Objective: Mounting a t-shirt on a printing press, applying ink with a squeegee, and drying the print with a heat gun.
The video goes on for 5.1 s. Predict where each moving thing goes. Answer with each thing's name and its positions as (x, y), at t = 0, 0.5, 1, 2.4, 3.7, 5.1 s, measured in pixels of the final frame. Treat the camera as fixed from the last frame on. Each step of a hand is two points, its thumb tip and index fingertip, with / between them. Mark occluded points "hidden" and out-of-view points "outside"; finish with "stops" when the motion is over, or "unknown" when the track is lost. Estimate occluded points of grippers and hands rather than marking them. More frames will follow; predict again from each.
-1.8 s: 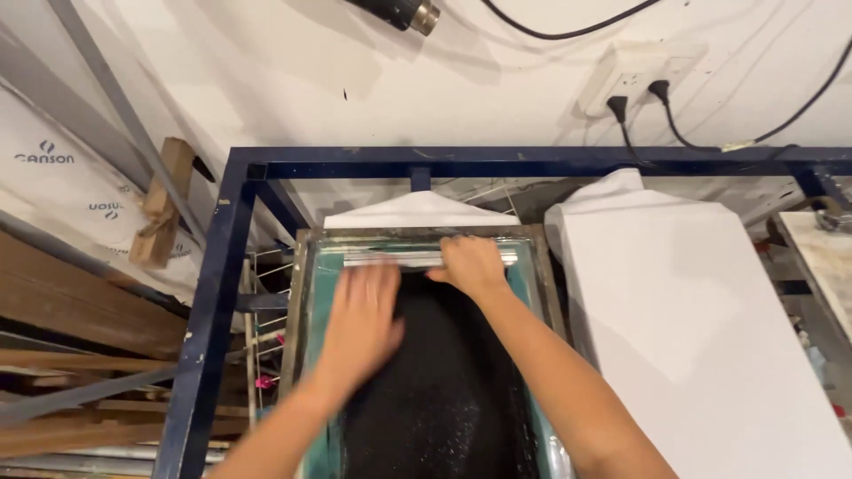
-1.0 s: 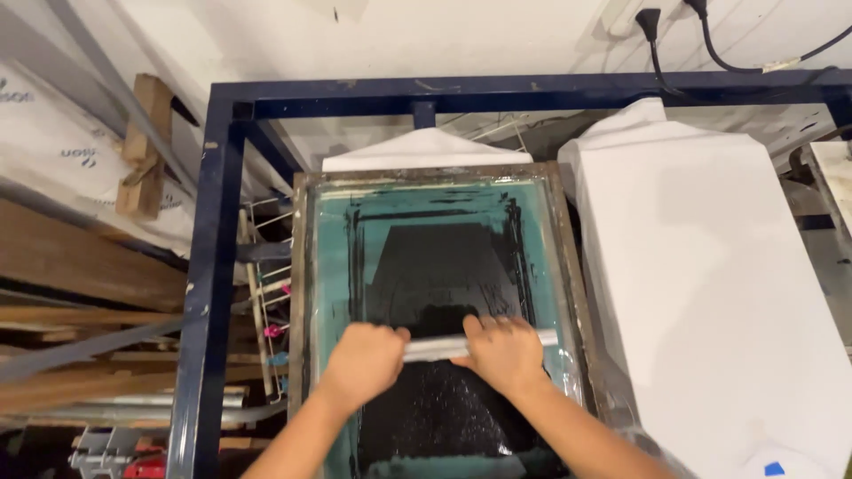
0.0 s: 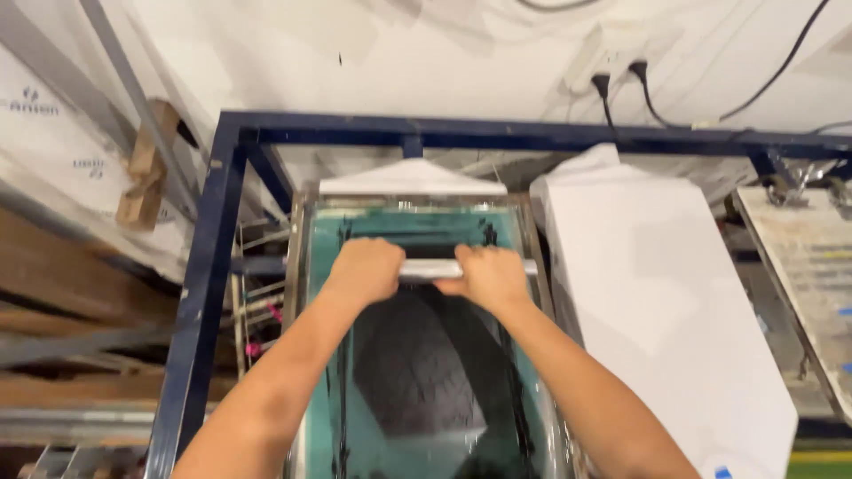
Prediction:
metal-handled squeegee: (439, 267) (432, 240) (441, 405) (599, 383) (797, 275) (708, 346)
teal printing screen with metal frame: (423, 353) (423, 353) (423, 353) (441, 356) (668, 354) (678, 355)
left hand: (388, 276)/(384, 271) (392, 248)/(386, 242) (391, 403)/(385, 405) (270, 442)/(286, 449) outside/(557, 466) outside
right hand: (440, 291)/(469, 268) (432, 259)/(463, 240) (446, 418)/(475, 398) (622, 383)/(591, 385) (809, 291)/(798, 278) (702, 356)/(727, 340)

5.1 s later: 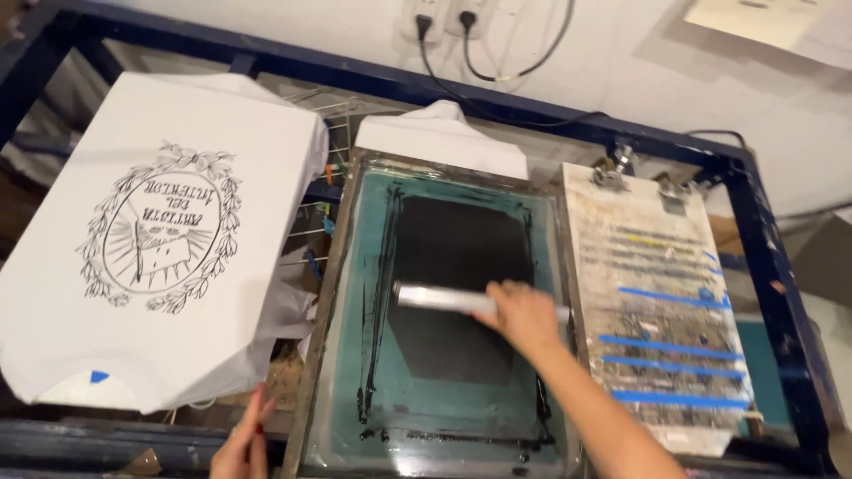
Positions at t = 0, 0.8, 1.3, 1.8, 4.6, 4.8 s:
metal-handled squeegee: (479, 303) (576, 347) (626, 306) (686, 304) (456, 181) (451, 178)
teal printing screen with metal frame: (450, 309) (457, 327) (467, 260) (490, 237) (441, 280) (441, 280)
left hand: (258, 432)/(259, 391) (314, 349)/(303, 332) (312, 296)/(316, 299) (307, 286)/(322, 293) (437, 334)/(439, 323) (420, 201)/(422, 145)
right hand: (473, 313)/(497, 300) (585, 339)/(589, 339) (648, 309)/(609, 309) (700, 338)/(668, 304) (454, 200)/(478, 186) (452, 192)/(476, 176)

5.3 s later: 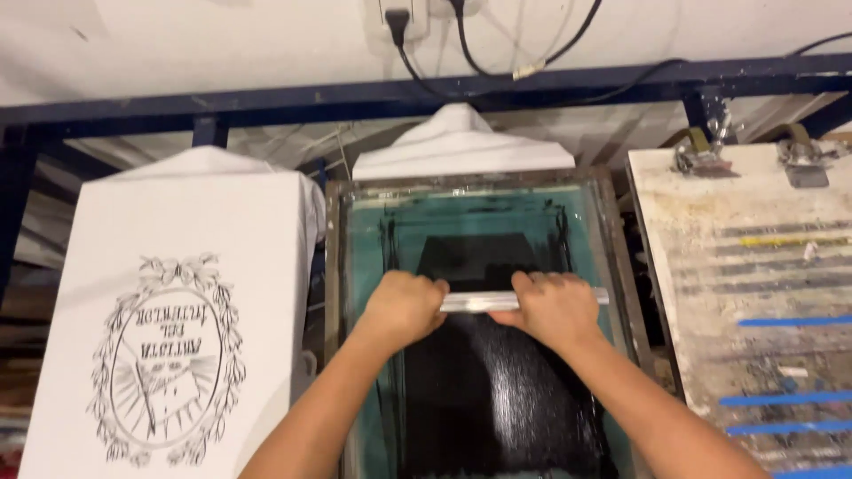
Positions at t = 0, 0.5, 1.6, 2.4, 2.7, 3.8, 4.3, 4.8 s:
metal-handled squeegee: (495, 301) (506, 477) (486, 275) (522, 475) (627, 389) outside outside (774, 204)
teal printing screen with metal frame: (490, 339) (490, 339) (490, 339) (490, 339) (483, 328) (730, 350) (782, 369) (766, 356)
left hand: (440, 316)/(434, 298) outside (439, 296)/(426, 282) outside/(480, 451) (337, 455)/(310, 433) outside/(594, 473) outside outside
right hand: (491, 317)/(526, 294) outside/(547, 476) (486, 291)/(520, 268) outside/(563, 463) (645, 406)/(659, 386) outside outside (788, 219)/(822, 206)

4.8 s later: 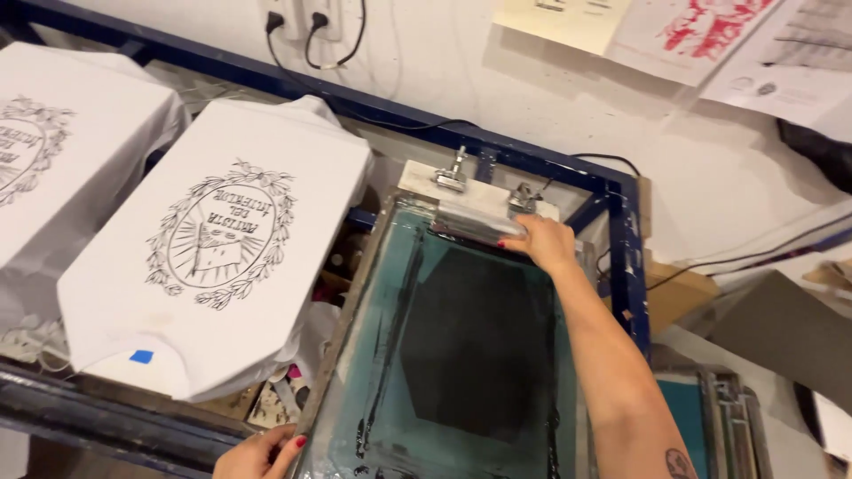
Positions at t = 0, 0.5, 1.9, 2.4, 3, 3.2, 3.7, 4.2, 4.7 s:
metal-handled squeegee: (495, 228) (491, 214) (529, 372) (578, 370) (618, 413) (609, 408) (541, 387) (369, 346) outside
left hand: (301, 435)/(300, 434) (295, 422)/(282, 388) (303, 433)/(308, 410) (314, 443)/(317, 405) stops
right hand: (503, 242)/(524, 238) (497, 228)/(511, 206) (546, 414)/(559, 397) (578, 396)/(597, 364) (617, 410)/(655, 400) (605, 404)/(648, 396) (535, 390)/(556, 385) (358, 367)/(380, 326) outside/(544, 464)

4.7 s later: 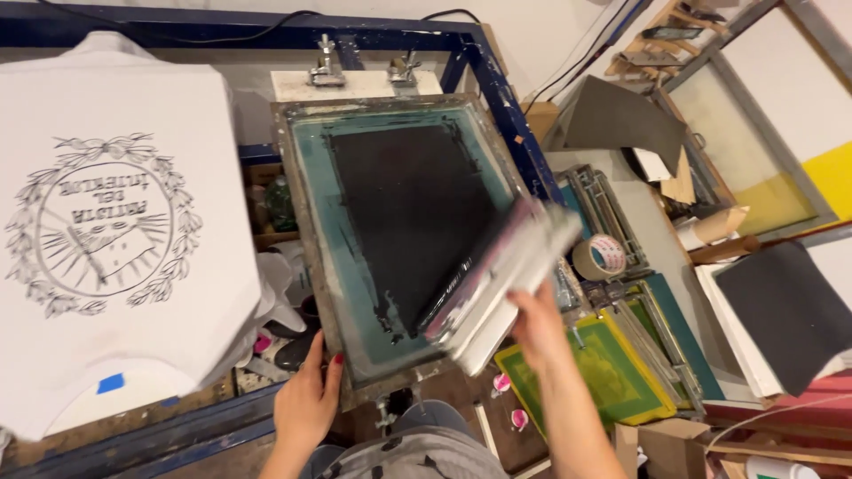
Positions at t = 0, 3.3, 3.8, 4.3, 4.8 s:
teal printing screen with metal frame: (415, 233) hidden hidden outside outside
right hand: (502, 293)/(521, 255) outside unknown

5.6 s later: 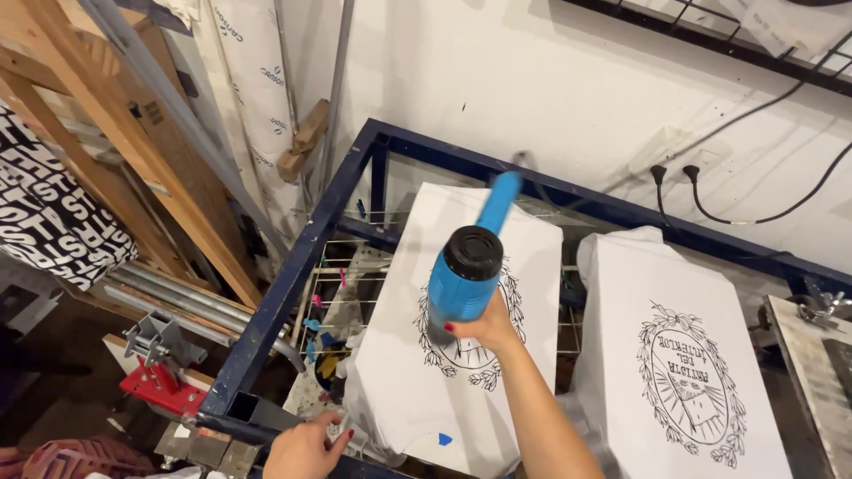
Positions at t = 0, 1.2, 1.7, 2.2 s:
blue heat gun: (467, 273) (474, 275) (472, 279) (485, 280)
right hand: (445, 327)/(449, 271) (443, 320)/(460, 271) (458, 330)/(457, 276) (453, 323)/(468, 278)

